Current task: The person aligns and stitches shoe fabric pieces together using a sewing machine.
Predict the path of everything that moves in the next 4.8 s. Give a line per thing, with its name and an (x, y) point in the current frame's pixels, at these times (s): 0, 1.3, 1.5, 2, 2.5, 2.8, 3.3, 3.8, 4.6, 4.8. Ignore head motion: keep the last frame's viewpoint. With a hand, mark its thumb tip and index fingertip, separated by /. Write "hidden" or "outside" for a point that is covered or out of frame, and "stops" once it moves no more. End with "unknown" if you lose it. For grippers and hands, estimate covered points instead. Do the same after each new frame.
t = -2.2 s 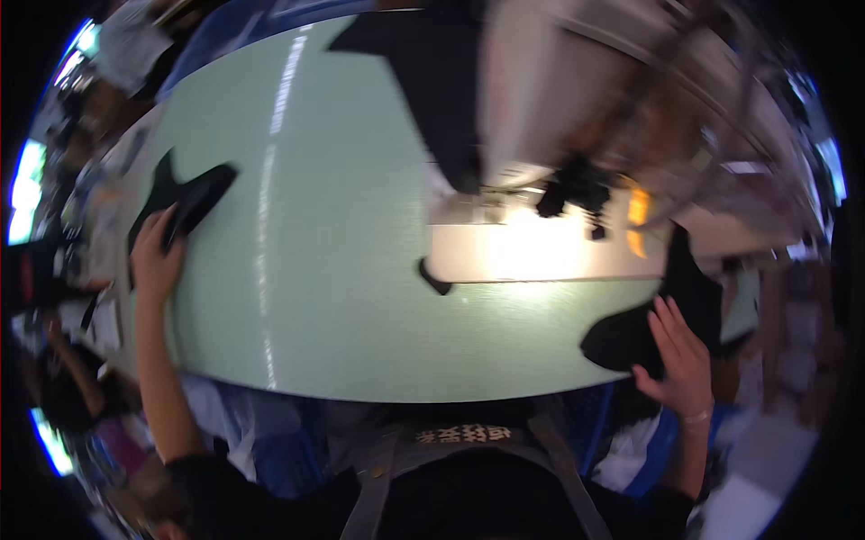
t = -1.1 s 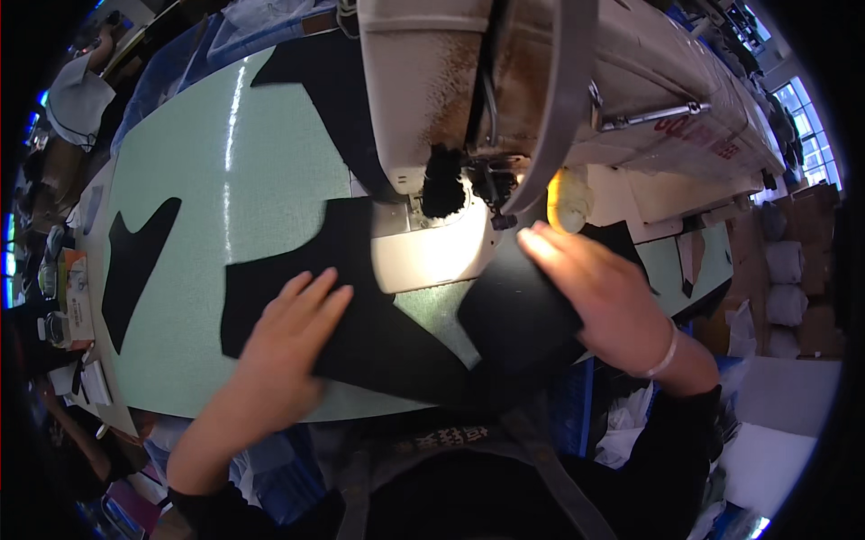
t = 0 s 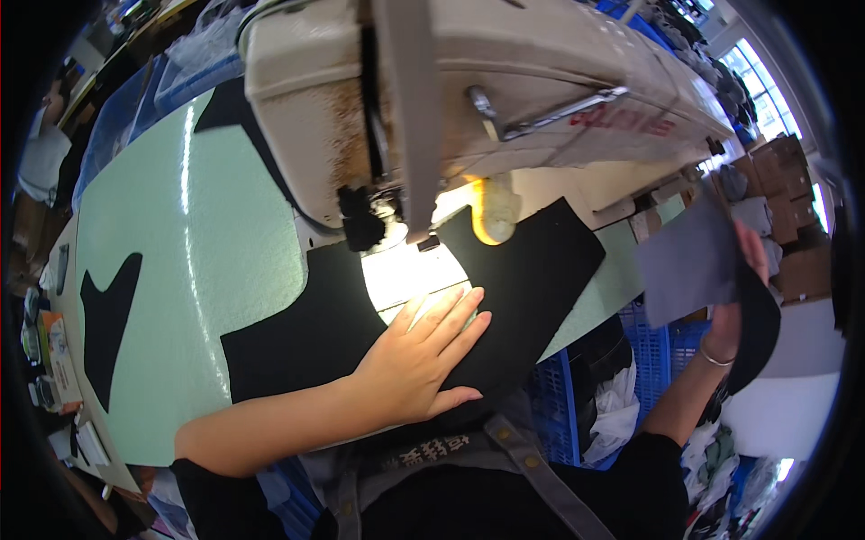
black fabric shoe panel: (308, 337) (308, 368) (350, 352) (356, 338) (361, 336) (363, 332) (354, 315) (358, 313) (355, 318) (351, 301)
black fabric shoe panel: (507, 297) (431, 320) (425, 299) (419, 298) (423, 317) (424, 316) (421, 311) (422, 303) (420, 302) (421, 289)
black fabric shoe panel: (705, 277) (550, 265) stops
left hand: (476, 396)/(482, 316) (325, 437)/(323, 372) (336, 395)/(349, 345) (352, 377)/(367, 306) (377, 358)/(374, 291) (376, 354)/(373, 286) (374, 344)/(370, 271) (384, 344)/(370, 275) (360, 337)/(372, 289) (348, 328)/(367, 282)
right hand: (744, 262)/(739, 227) (463, 331)/(426, 301) (454, 318)/(427, 291) (436, 318)/(403, 292) (438, 324)/(408, 291) (435, 312)/(405, 284) (431, 296)/(396, 266) (436, 292)/(403, 272) (430, 290)/(404, 277) (427, 276)/(398, 256)

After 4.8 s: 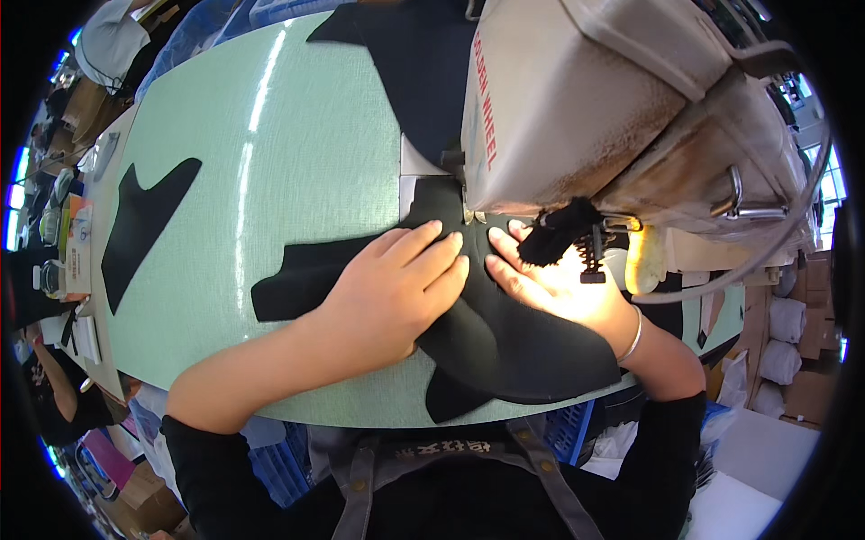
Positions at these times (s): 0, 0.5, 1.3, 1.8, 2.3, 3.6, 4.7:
black fabric shoe panel: (426, 277) (402, 258) (392, 219) (396, 203) (399, 179) (415, 158) (410, 125)
black fabric shoe panel: (507, 290) (514, 274) (507, 264) (513, 270) (514, 267) (498, 261) (487, 231)
left hand: (417, 306)/(456, 266) (391, 327)/(460, 281) (399, 292)/(458, 266) (405, 293)/(451, 264) (412, 284)/(455, 246) (416, 271)/(452, 248) (414, 245)/(441, 230)
right hand: (515, 278)/(491, 247) (524, 317)/(489, 273) (541, 293)/(490, 260) (546, 276)/(504, 247) (544, 279)/(527, 256) (530, 256)/(499, 234) (534, 250)/(506, 208)

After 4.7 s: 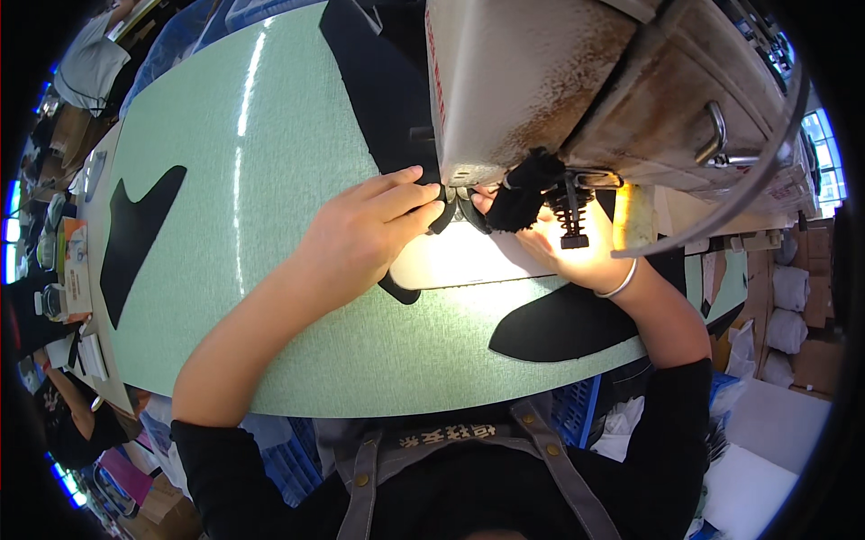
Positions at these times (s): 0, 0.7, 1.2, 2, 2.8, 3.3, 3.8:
black fabric shoe panel: (385, 108) (379, 102) (374, 93) hidden (569, 97) stops
black fabric shoe panel: (134, 236) (134, 236) (134, 236) (134, 236) (201, 282) (234, 335) (276, 325)
left hand: (401, 229)/(428, 211) (400, 229)/(424, 210) (402, 228)/(426, 197) (398, 221)/(419, 193) (242, 322)/(202, 266) (341, 384)/(282, 316) (323, 375)/(273, 315)
right hand: (526, 226)/(494, 186) (519, 223)/(489, 200) (510, 227)/(476, 194) (592, 306)/(577, 267) (641, 312)/(641, 277) (654, 299)/(648, 267) (643, 303)/(638, 272)

